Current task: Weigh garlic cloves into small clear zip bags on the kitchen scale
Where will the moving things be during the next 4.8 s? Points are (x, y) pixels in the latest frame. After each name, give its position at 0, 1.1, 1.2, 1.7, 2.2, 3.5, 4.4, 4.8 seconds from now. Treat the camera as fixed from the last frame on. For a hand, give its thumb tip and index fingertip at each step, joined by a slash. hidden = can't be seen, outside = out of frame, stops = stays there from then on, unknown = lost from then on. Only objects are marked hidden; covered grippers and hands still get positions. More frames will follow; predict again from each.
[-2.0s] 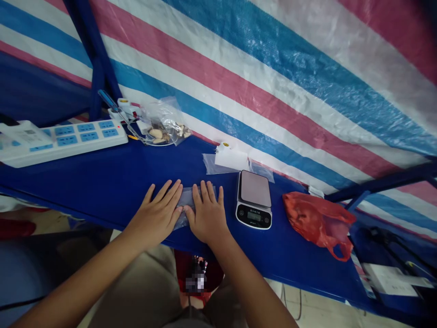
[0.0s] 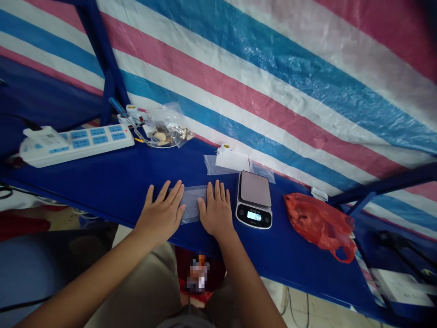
empty clear zip bag: (192, 204) (193, 203) (192, 201) (195, 201) (196, 195) (199, 194) (223, 162) (223, 162)
left hand: (185, 205)/(186, 187) (179, 189)/(171, 177) (179, 187)/(171, 176) (180, 187)/(175, 179) (181, 199)/(156, 165) (189, 188)/(183, 181) (178, 125)/(170, 114) (180, 115)/(168, 111)
right hand: (202, 197)/(210, 183) (275, 246)/(265, 239) (275, 246)/(265, 239) (252, 239)/(250, 232) (213, 199)/(213, 200) (229, 196)/(235, 191) (286, 232)/(283, 231) (284, 232)/(280, 231)

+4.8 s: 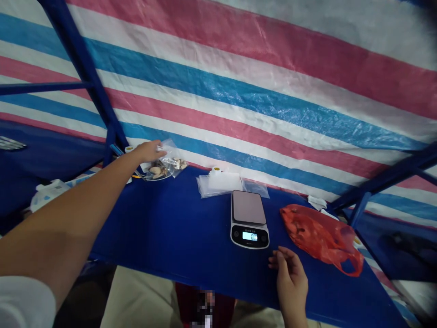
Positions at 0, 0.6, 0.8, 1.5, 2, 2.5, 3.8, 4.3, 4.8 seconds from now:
clear zip bag for garlic: (172, 159) (250, 193) (316, 260) outside outside (372, 265) outside (239, 216) (182, 185)
clear zip bag for garlic: (156, 167) (225, 199) (285, 269) (296, 256) (297, 247) (303, 247) (283, 236) (161, 237) hidden
red plastic carrier bag: (320, 237) (320, 237) (320, 237) (333, 243) (334, 243) (335, 241) (318, 235) (331, 266) (331, 266)
left hand: (170, 150)/(160, 149) (243, 184)/(240, 186) (316, 242)/(311, 248) (347, 250)/(345, 235) (334, 230)/(328, 228) (333, 213)/(326, 222) (327, 212)/(316, 213) (216, 189)/(209, 185) unknown
right hand: (280, 251)/(279, 249) (287, 259)/(269, 241) (322, 269)/(306, 248) outside outside/(425, 324) (366, 271)/(376, 268) outside (258, 208)/(256, 212) (201, 179)/(206, 174)

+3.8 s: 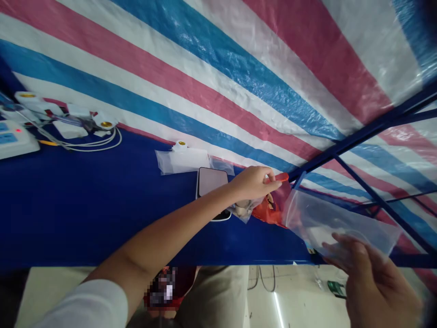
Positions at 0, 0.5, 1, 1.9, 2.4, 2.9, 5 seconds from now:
clear zip bag for garlic: (339, 232) (203, 192) (127, 158) stops
clear zip bag for garlic: (244, 208) (77, 226) hidden hidden (289, 242) (288, 256) (288, 248)
left hand: (281, 185)/(272, 187) (174, 158)/(165, 154) unknown
right hand: (351, 242)/(346, 237) (223, 183)/(221, 188) (159, 152)/(166, 147) (236, 229)/(229, 218) (291, 250)/(281, 238) (294, 267)/(287, 255) (295, 256)/(288, 247)

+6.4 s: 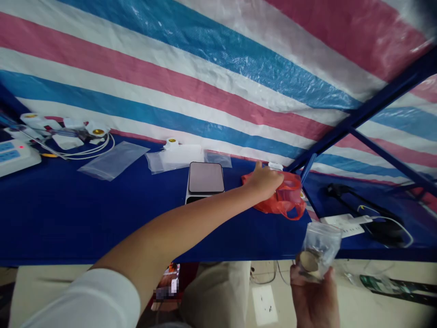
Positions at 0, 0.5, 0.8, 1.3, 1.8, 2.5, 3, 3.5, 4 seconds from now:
clear zip bag for garlic: (318, 251) (312, 241) (298, 230) (271, 193) (261, 189) (266, 184) (275, 182) (293, 201) (242, 228)
red plastic carrier bag: (279, 194) (277, 201) (269, 200) (259, 203) (260, 203) (258, 200) (259, 201) (258, 199) (259, 193)
left hand: (274, 181)/(278, 181) (287, 188)/(280, 195) (279, 186)/(276, 188) (267, 187)/(265, 185) (258, 180)/(261, 179) (262, 168)/(253, 166) (262, 177)/(266, 173) (259, 177)/(266, 174) (233, 214)/(230, 213)
right hand: (329, 264)/(317, 249) (316, 258)/(322, 248) (302, 240)/(332, 235) (267, 195)/(268, 185) (264, 193)/(267, 186) (278, 184)/(283, 183) (291, 183)/(300, 185) (327, 209)/(343, 214) (282, 233)/(291, 230)

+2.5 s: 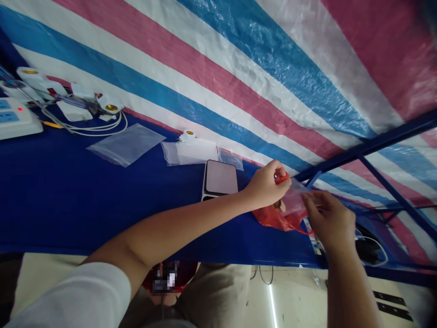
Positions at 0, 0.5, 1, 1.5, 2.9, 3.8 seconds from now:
clear zip bag for garlic: (295, 198) (302, 197) (328, 221) (294, 245) (131, 208) (140, 206)
left hand: (291, 182)/(284, 178) (289, 189)/(293, 186) (287, 190)/(294, 188) (275, 227)/(265, 224) (81, 288)/(97, 246) (123, 211)/(125, 184)
right hand: (300, 198)/(301, 197) (312, 199)/(317, 202) (354, 232)/(363, 237) (311, 248)/(313, 245) (203, 231)/(197, 228) (143, 222)/(166, 193)

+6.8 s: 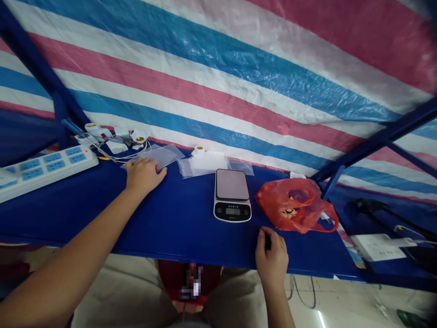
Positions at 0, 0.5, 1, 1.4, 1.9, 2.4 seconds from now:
empty clear zip bag: (198, 166) (198, 166) (198, 166) (198, 166) (203, 165) (233, 181)
clear zip bag for garlic: (158, 158) (160, 158) (165, 164) (163, 167) (163, 167) hidden
left hand: (166, 168)/(159, 170) (161, 150)/(154, 149) (163, 157)/(155, 152) (165, 149)/(162, 142) (199, 167)/(202, 170) (232, 177)/(237, 182)
right hand: (262, 232)/(262, 229) (262, 232)/(262, 230) (262, 232)/(262, 230) (262, 232)/(262, 230) (263, 233)/(261, 230) (280, 246)/(276, 240)

